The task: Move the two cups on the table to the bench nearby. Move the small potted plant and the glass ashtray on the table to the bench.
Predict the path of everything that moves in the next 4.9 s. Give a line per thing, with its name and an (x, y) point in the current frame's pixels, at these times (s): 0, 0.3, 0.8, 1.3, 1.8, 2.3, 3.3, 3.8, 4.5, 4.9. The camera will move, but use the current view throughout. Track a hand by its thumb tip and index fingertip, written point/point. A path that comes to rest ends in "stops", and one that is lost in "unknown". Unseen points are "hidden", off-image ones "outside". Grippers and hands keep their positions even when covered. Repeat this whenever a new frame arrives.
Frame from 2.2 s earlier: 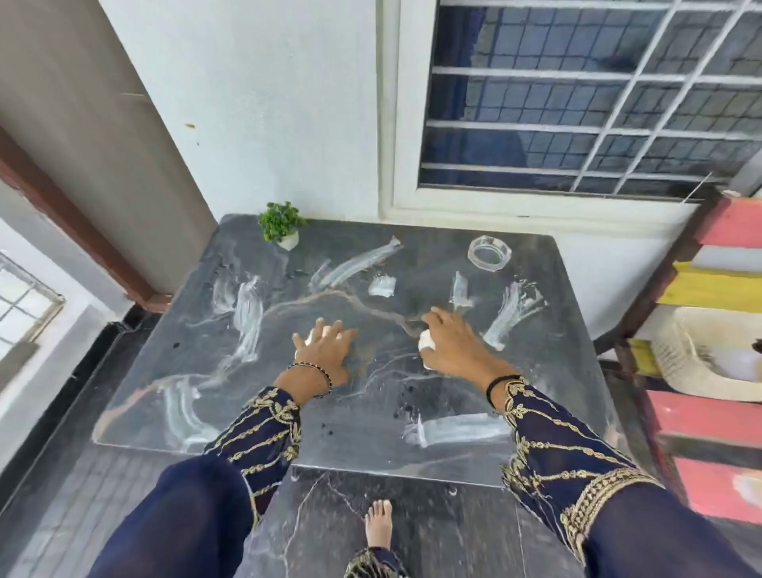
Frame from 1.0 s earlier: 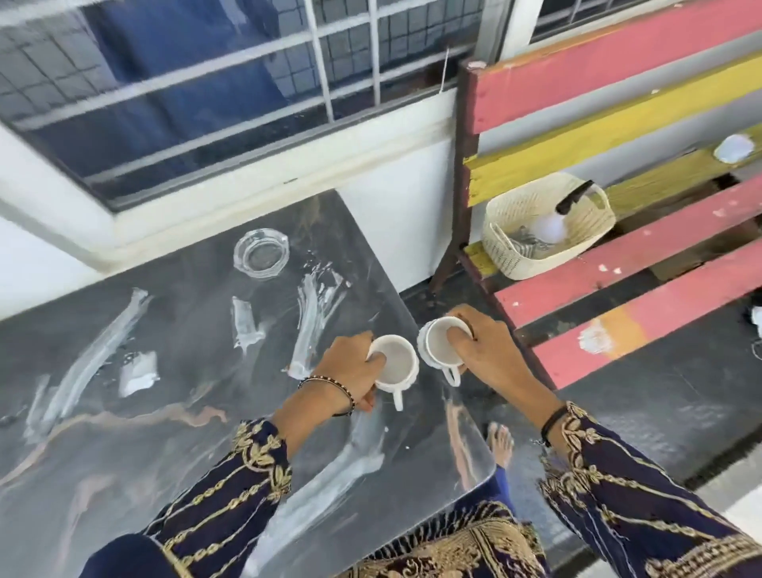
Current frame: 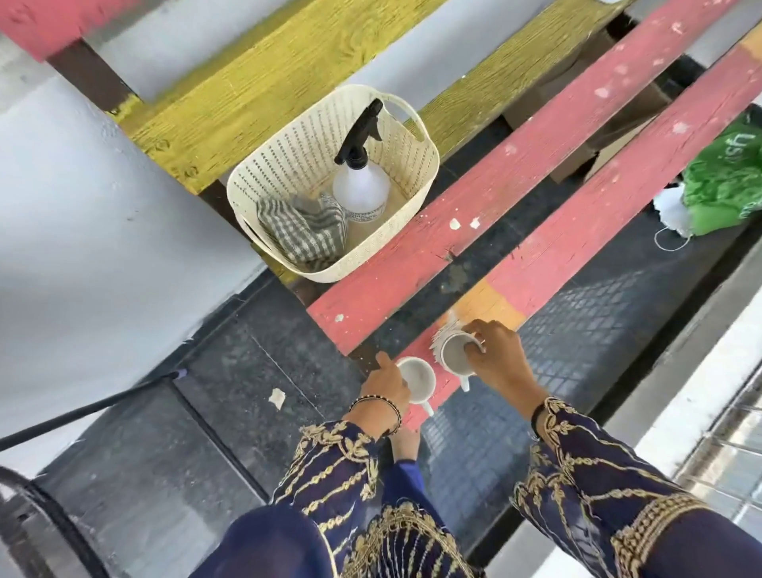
small potted plant: outside outside outside outside outside outside outside outside (71, 393) (396, 293)
glass ashtray: outside outside outside outside outside outside outside outside (206, 345) (470, 277)
left hand: (398, 380)/(381, 361) (395, 383)/(382, 370) (394, 383)/(359, 368) (62, 493)/(60, 483) outside outside outside outside (37, 449)/(1, 386) (392, 315)/(382, 274)
right hand: (472, 346)/(465, 331) (470, 339)/(462, 328) (444, 346)/(455, 312) (79, 491)/(85, 463) outside outside outside outside (261, 343)/(265, 371) (501, 297)/(501, 310)

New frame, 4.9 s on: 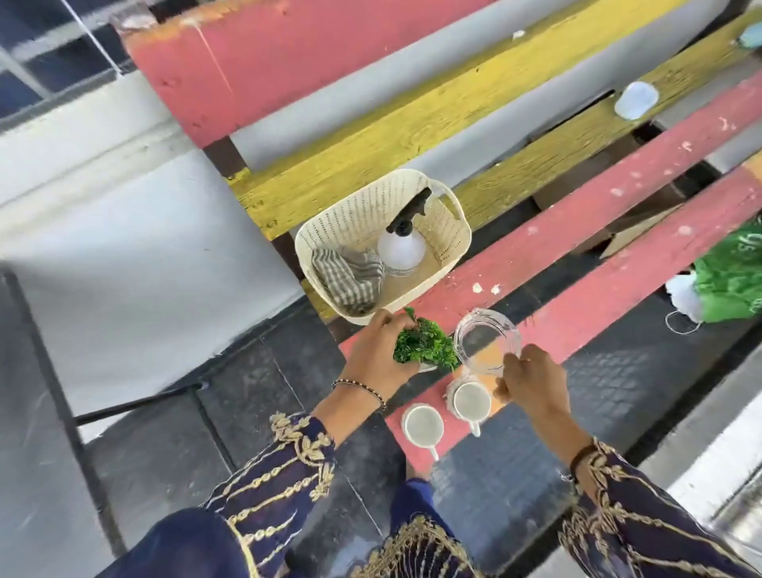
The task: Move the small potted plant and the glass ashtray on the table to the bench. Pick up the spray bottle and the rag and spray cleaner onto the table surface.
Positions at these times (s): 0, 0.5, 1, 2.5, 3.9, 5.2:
small potted plant: (424, 346) (462, 321) (474, 303) (494, 274) (487, 274) hidden
glass ashtray: (487, 341) (524, 359) (526, 358) (526, 358) hidden hidden
checkered rag: (349, 278) (349, 278) (349, 278) (349, 278) (361, 239) hidden
left hand: (419, 364)/(414, 329) (456, 334)/(456, 308) (470, 318)/(465, 293) (497, 289)/(489, 269) (343, 255)/(336, 234) unknown
right hand: (512, 361)/(510, 373) (547, 379)/(548, 381) (536, 348)/(562, 352) (505, 258)/(505, 248) (399, 227)/(424, 201) unknown

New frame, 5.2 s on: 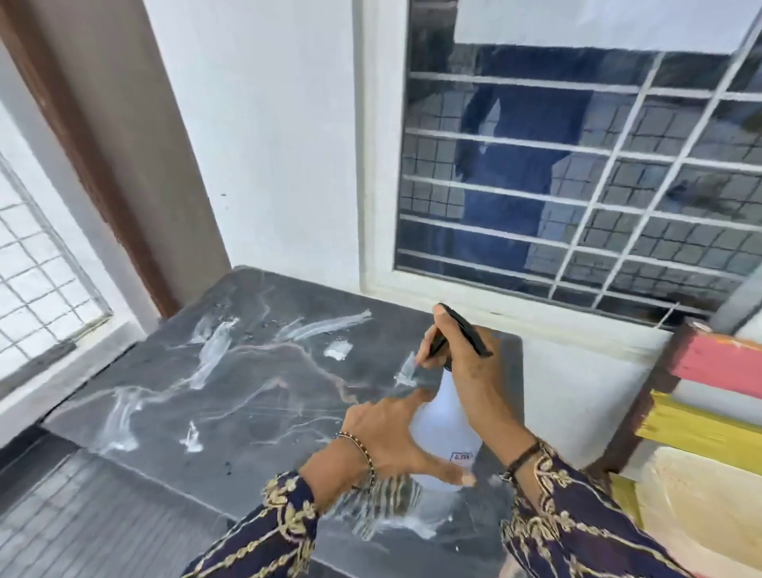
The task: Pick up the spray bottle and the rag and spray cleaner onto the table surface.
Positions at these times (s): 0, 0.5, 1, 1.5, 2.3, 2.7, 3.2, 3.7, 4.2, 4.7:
white spray bottle with black trigger: (446, 423) (307, 372) (279, 316) (249, 339) (172, 442) (217, 482) (298, 399) (363, 342) (425, 374) (406, 476)
checkered rag: (381, 498) (257, 444) (166, 375) (84, 348) outside (65, 388) (163, 370) (231, 349) (263, 350) (203, 394)
left hand: (476, 472)/(445, 396) (320, 389)/(304, 369) (187, 337)/(174, 338) (73, 307)/(64, 325) outside (51, 344)/(47, 360) (155, 330)/(147, 345) (227, 312)/(218, 330) (258, 314)/(252, 328) (193, 353)/(189, 367)
right hand: (437, 309)/(424, 345) (281, 290)/(286, 325) (245, 257)/(270, 294) (208, 288)/(230, 320) (135, 372)/(163, 406) (204, 388)/(223, 421) (277, 323)/(292, 357) (347, 272)/(359, 311) (419, 298)/(426, 340) (391, 372)/(399, 414)

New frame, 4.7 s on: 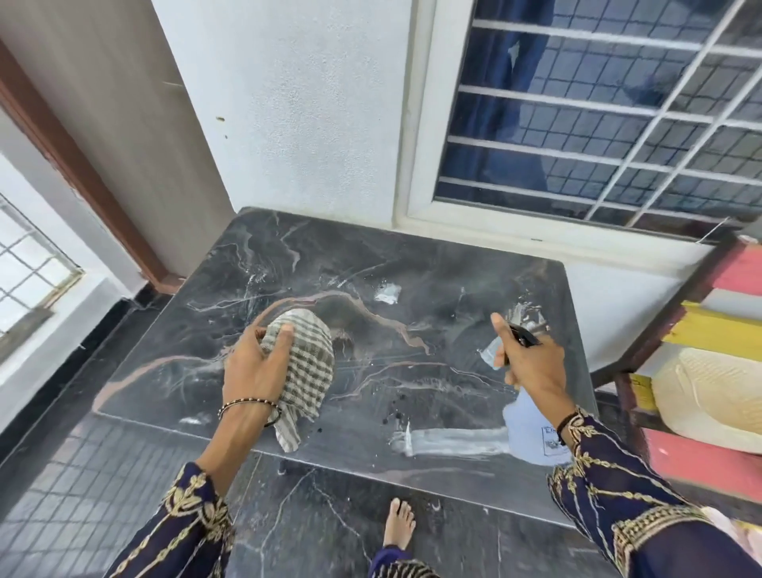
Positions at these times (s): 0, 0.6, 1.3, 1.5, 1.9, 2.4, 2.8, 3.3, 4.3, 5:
white spray bottle with black trigger: (536, 417) (512, 564) outside outside (654, 443) (623, 349) (658, 347) (754, 371) (712, 400) (718, 399)
checkered rag: (301, 364) (272, 435) (406, 414) (453, 398) (499, 353) (522, 320) (573, 324) (676, 360) (663, 379) (640, 345)
left hand: (287, 323)/(280, 338) (257, 388)/(247, 404) (399, 371)/(386, 380) (450, 355)/(433, 366) (494, 313)/(478, 327) (515, 284)/(504, 301) (566, 291)/(556, 306) (677, 328)/(658, 339) (665, 357)/(650, 366) (642, 318)/(622, 332)
right hand: (494, 317)/(500, 357) (445, 439)/(454, 481) (549, 469)/(573, 526) (595, 452)/(609, 496) (594, 335)/(602, 376) (590, 260)/(591, 299) (637, 279)/(638, 309) outside (722, 378)/(715, 400) (685, 348)/(676, 368)

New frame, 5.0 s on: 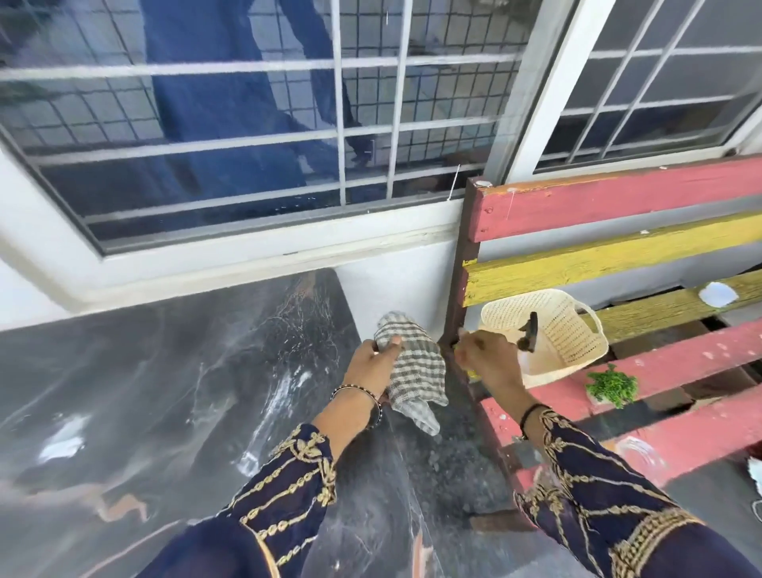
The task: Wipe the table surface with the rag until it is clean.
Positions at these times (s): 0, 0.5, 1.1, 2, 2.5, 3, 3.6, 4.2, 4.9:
checkered rag: (412, 364) (57, 514) outside outside outside outside outside outside outside
left hand: (401, 332)/(393, 352) outside/(23, 485) unknown
right hand: (466, 333)/(465, 360) (55, 478)/(87, 478) outside outside outside outside outside outside outside

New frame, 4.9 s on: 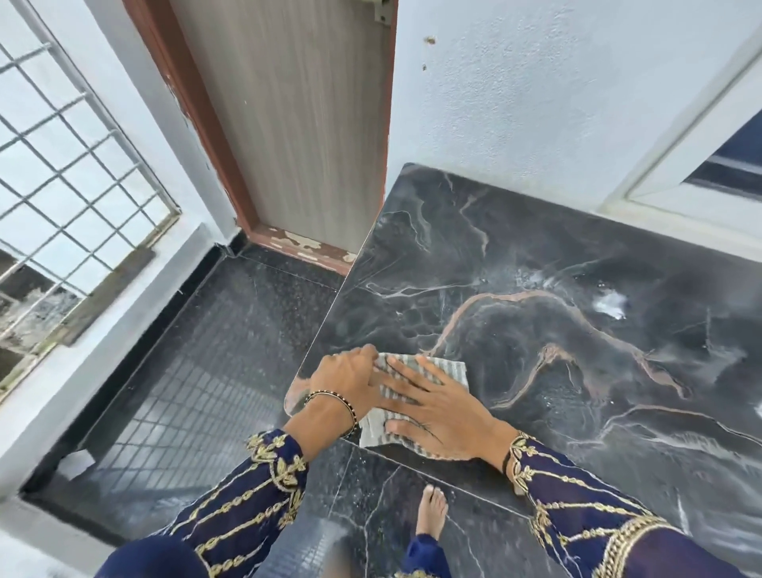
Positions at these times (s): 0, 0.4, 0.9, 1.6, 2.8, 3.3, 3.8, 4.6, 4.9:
checkered rag: (413, 402) (448, 289) (466, 214) (502, 209) (488, 469) (536, 369) (548, 238) (593, 232) (594, 273)
left hand: (369, 368)/(372, 354) (433, 289)/(410, 272) (441, 302)/(410, 245) (438, 300)/(413, 251) (425, 423)/(432, 398) (501, 346)/(498, 329) (550, 303)/(499, 235) (536, 306)/(496, 248) (544, 306)/(505, 247)
right hand: (392, 420)/(371, 386) (430, 296)/(415, 271) (450, 216)/(439, 198) (483, 212)/(477, 191) (464, 495)/(446, 449) (515, 381)/(500, 346) (533, 242)/(523, 219) (575, 236)/(564, 213) (576, 282)/(563, 256)

